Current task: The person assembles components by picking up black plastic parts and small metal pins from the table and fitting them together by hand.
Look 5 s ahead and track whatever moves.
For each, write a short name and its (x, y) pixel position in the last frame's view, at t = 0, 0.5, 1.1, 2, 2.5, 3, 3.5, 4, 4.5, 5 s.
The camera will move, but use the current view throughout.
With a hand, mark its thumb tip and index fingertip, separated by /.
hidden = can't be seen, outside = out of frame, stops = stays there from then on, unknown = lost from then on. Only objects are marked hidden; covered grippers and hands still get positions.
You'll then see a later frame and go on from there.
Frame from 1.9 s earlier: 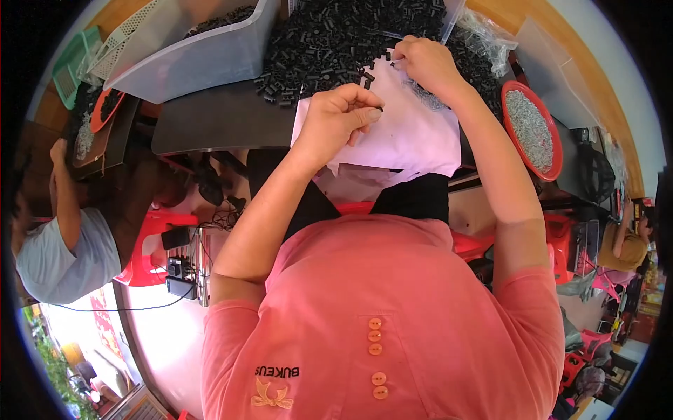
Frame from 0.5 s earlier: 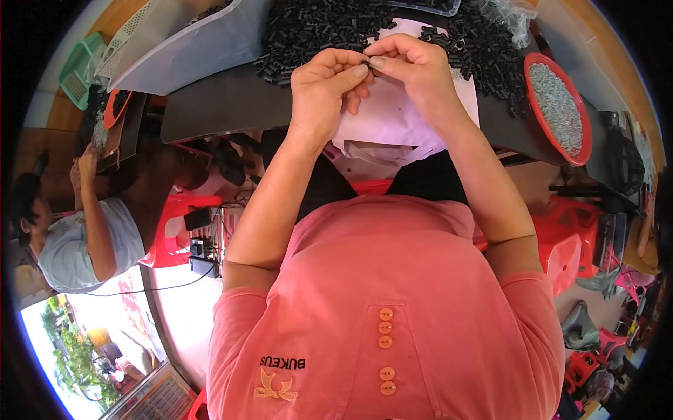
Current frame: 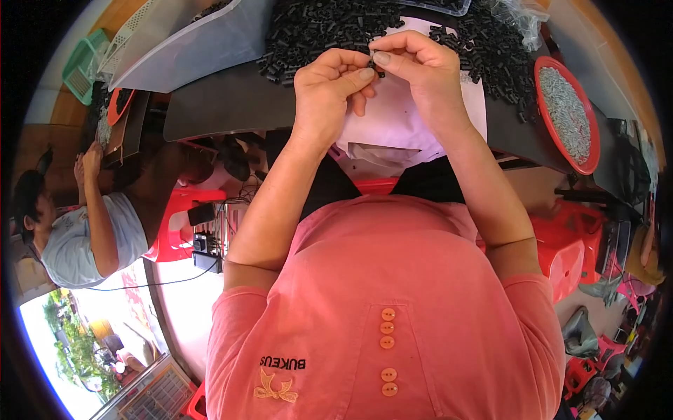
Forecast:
small black plastic part: (377, 71) (377, 72) (379, 73) (377, 70) (377, 73) (374, 72) (379, 76) (387, 70) (404, 81) hidden
small black plastic mating piece: (372, 55) (374, 59) (378, 63) (377, 63) (376, 65) (375, 67) (376, 67) (385, 62) (405, 76) hidden
left hand: (369, 70)/(371, 64) (371, 71)/(371, 66) (376, 75)/(376, 69) (375, 75)/(374, 71) (375, 79)/(374, 75) (374, 76)/(373, 71) (371, 73)/(372, 69) (382, 69)/(386, 72) (399, 76)/(403, 81) outside
right hand: (379, 57)/(373, 45) (380, 62)/(375, 52) (389, 66)/(384, 58) (393, 67)/(383, 58) (393, 70)/(383, 60) (395, 73)/(382, 63) (379, 81)/(379, 60) (384, 83)/(391, 59) (397, 86)/(406, 72) (422, 76)/(438, 49)

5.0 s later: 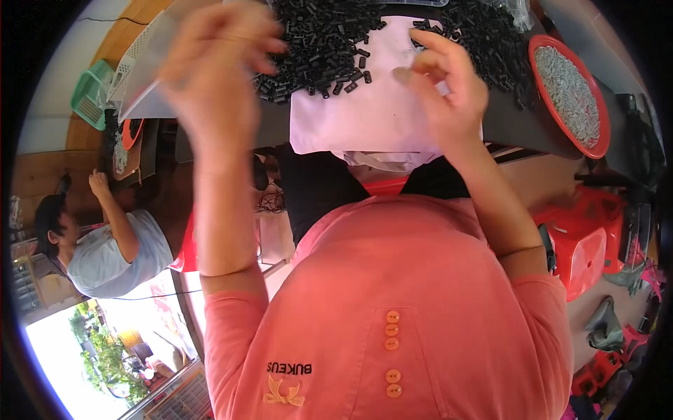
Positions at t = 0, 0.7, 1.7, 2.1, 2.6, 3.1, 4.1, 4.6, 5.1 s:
small metal pin: hidden hidden hidden hidden hidden hidden (393, 56) (378, 72) (380, 75)
left hand: (261, 13)/(264, 12) (400, 56)/(393, 48) (387, 58)/(387, 47) (380, 46)/(374, 37) (378, 33)/(381, 26) (381, 27)/(382, 24) (353, 79)/(363, 71) (374, 81)/(370, 73) (375, 85)/(378, 80)
right hand: (403, 75)/(413, 45) (439, 82)/(442, 68) (435, 82)/(439, 69) (436, 83)/(438, 70) (435, 86)/(438, 75) (444, 62)/(445, 45) (399, 63)/(396, 54) (385, 76)/(383, 70) (392, 78)/(384, 70)

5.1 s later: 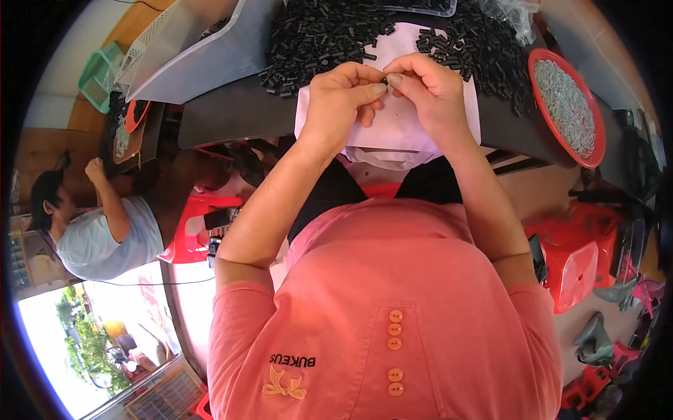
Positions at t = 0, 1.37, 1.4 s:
right hand: (397, 80)/(390, 73) (385, 45)/(388, 37) (386, 45)/(388, 37)

